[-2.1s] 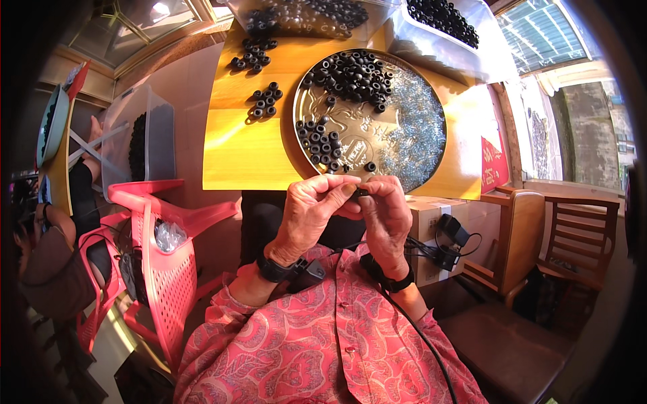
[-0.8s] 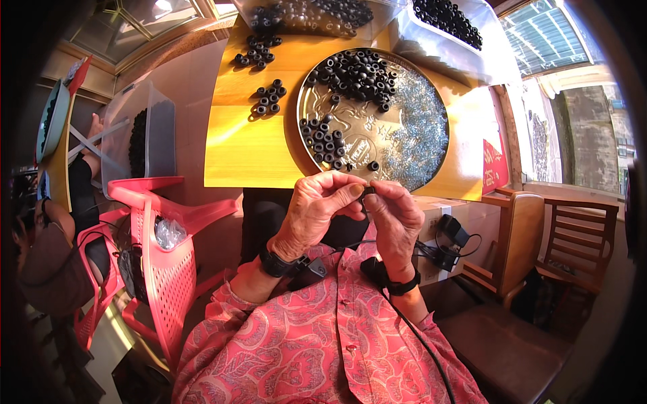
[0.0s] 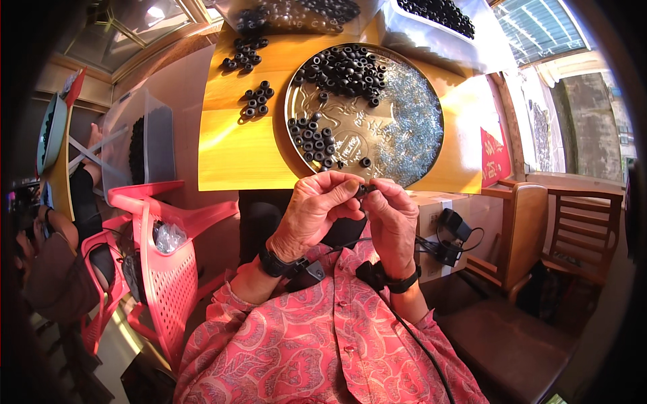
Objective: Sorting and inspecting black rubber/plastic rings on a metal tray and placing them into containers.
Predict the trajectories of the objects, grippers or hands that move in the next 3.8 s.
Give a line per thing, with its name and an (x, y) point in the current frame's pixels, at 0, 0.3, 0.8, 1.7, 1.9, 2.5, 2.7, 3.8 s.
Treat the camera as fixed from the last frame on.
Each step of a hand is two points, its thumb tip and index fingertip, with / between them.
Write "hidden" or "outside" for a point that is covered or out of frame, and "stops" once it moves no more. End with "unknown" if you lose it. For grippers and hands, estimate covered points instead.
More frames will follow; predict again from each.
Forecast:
left hand: (349, 181)/(359, 180) (351, 181)/(361, 180) (352, 182)/(361, 180) (348, 185)/(356, 180) (347, 186)/(354, 180) (348, 186)/(352, 181) (348, 190)/(350, 184) (345, 201)/(349, 192)
right hand: (374, 196)/(374, 181) (376, 196)/(378, 182) (375, 196)/(376, 182) (365, 198)/(372, 187) (363, 200)/(372, 189) (361, 200)/(369, 188) (358, 202)/(365, 191) (350, 212)/(355, 197)

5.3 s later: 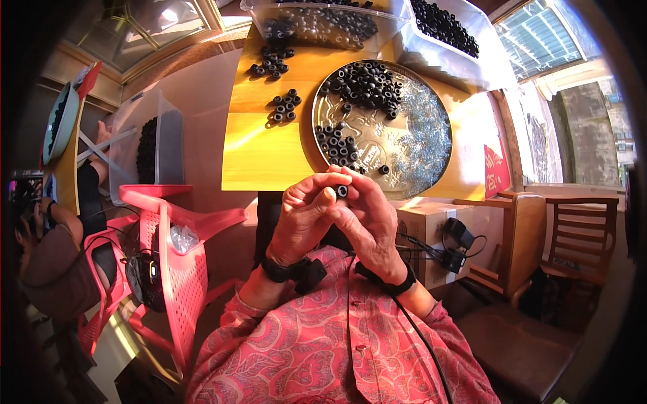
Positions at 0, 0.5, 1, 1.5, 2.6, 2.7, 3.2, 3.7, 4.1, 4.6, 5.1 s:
black plastic ring: (342, 191) (331, 164) hidden hidden hidden hidden hidden hidden hidden hidden hidden
black plastic ring: (383, 170) (383, 170) (383, 170) (383, 170) (362, 166) (364, 170) (364, 171) (369, 175) hidden hidden hidden
left hand: (332, 195)/(344, 180) (316, 156)/(334, 151) outside (338, 108)/(335, 105) (361, 172)/(359, 159) (360, 176)/(358, 164) (359, 178)/(360, 168) (362, 176)/(367, 169) (381, 179)/(386, 172) (388, 181)/(386, 175) (391, 180)/(391, 173)
right hand: (331, 210)/(345, 170) (370, 194)/(376, 165) (395, 192)/(396, 176) (417, 184)/(417, 175) (393, 161)/(396, 155) (395, 162)/(397, 157) (403, 164)/(403, 156) (406, 167)/(413, 154) (404, 176)/(409, 162) (401, 182)/(413, 165) (401, 180)/(410, 165)

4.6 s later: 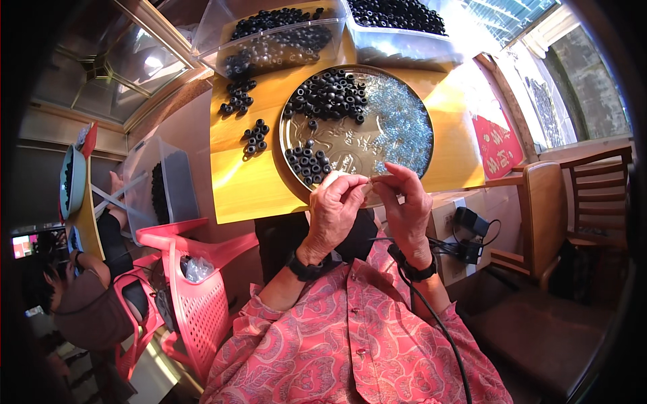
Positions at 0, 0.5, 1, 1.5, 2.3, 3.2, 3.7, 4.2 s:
black plastic ring: hidden hidden (372, 186) (372, 186) (363, 188) (350, 226) (338, 209) hidden
left hand: (366, 188)/(364, 182) (370, 186)/(370, 179) (368, 186)/(369, 177) (366, 187)/(368, 178) (354, 189)/(361, 178) (348, 225)/(359, 217) (331, 207)/(343, 199) (339, 210)/(348, 201)
right hand: (381, 186)/(388, 166) (381, 184)/(388, 167) (382, 186)/(392, 165) (384, 186)/(381, 184) (380, 190)/(380, 187) (357, 230)/(362, 226) (356, 169)/(347, 155) (337, 136)/(317, 118)

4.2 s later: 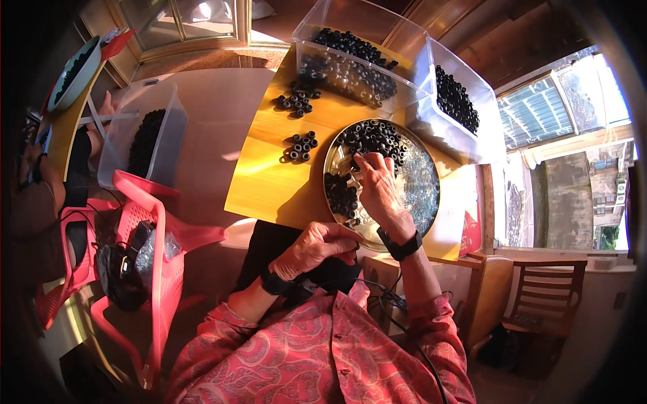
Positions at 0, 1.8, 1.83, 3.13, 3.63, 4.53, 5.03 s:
black plastic ring: hidden (364, 213) (364, 215) (374, 232) (372, 234) (377, 236) (379, 239)
left hand: (351, 244)/(359, 239) (355, 239)/(358, 219) (355, 237)/(359, 220) (365, 236)/(372, 227) (361, 234)/(370, 229) (366, 232)/(376, 226) (367, 236)/(376, 228)
right hand: (367, 179)/(358, 157) (376, 218)/(374, 209) (376, 220)/(374, 212) (377, 238)/(379, 225) (380, 239)/(384, 225) (384, 245)/(393, 232) (384, 248)/(394, 235)

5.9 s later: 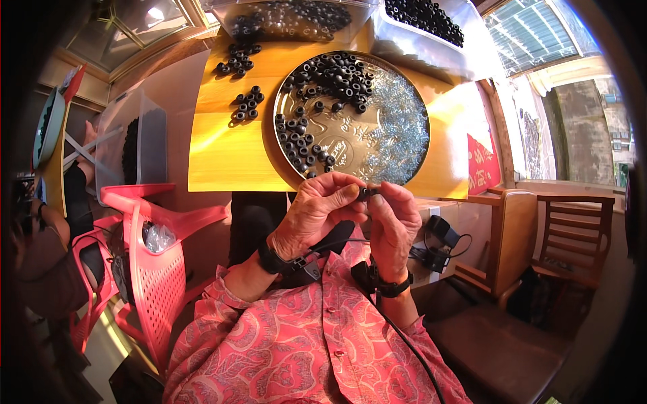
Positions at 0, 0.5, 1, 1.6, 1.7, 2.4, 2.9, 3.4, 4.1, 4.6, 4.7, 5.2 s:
black plastic ring: (370, 192) (370, 194) (366, 195) (368, 194) (368, 193) (367, 192) (367, 193) (368, 196) (366, 199) (366, 200) (366, 200) (360, 203)
right hand: (378, 202)/(386, 185) (376, 203)/(385, 187) (371, 205)/(381, 193) (376, 203)/(385, 187) (377, 203)/(385, 187) (376, 203)/(384, 186) (375, 204)/(384, 188) (370, 206)/(379, 192) (371, 208)/(375, 195) (372, 209)/(378, 197) (372, 209)/(377, 197) (366, 211)/(372, 202)

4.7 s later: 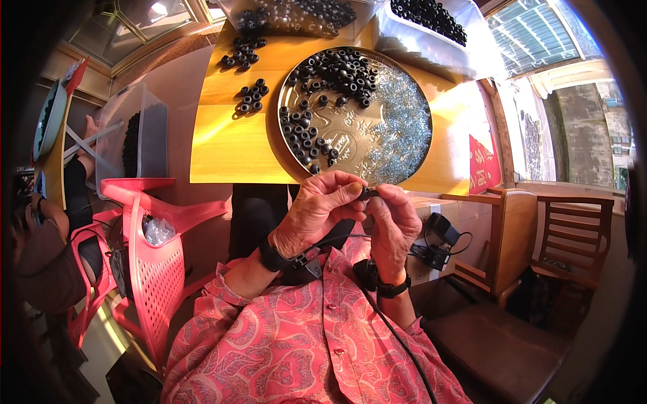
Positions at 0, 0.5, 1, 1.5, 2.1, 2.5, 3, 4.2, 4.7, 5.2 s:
black plastic ring: (365, 193) (362, 196) (359, 197) (352, 195) (348, 196) (347, 198) hidden (310, 192) (304, 170) hidden
black plastic ring: (369, 193) (364, 196) (361, 197) (354, 195) (350, 196) (349, 198) hidden (310, 192) (304, 170) hidden
left hand: (352, 184)/(362, 182) (351, 187)/(361, 182) (348, 189)/(357, 185) (343, 189)/(350, 183) (337, 190)/(348, 186) (338, 191)/(345, 188) (342, 200)/(345, 190) (296, 191)/(319, 185) (286, 160)/(313, 156) outside
right hand: (375, 203)/(381, 190) (369, 204)/(376, 195) (368, 203)/(374, 195) (360, 203)/(375, 181) (353, 204)/(376, 176) (352, 205)/(372, 178) (339, 209)/(360, 180) (300, 215)/(308, 175) (335, 199)/(341, 163) (360, 198)/(362, 180)

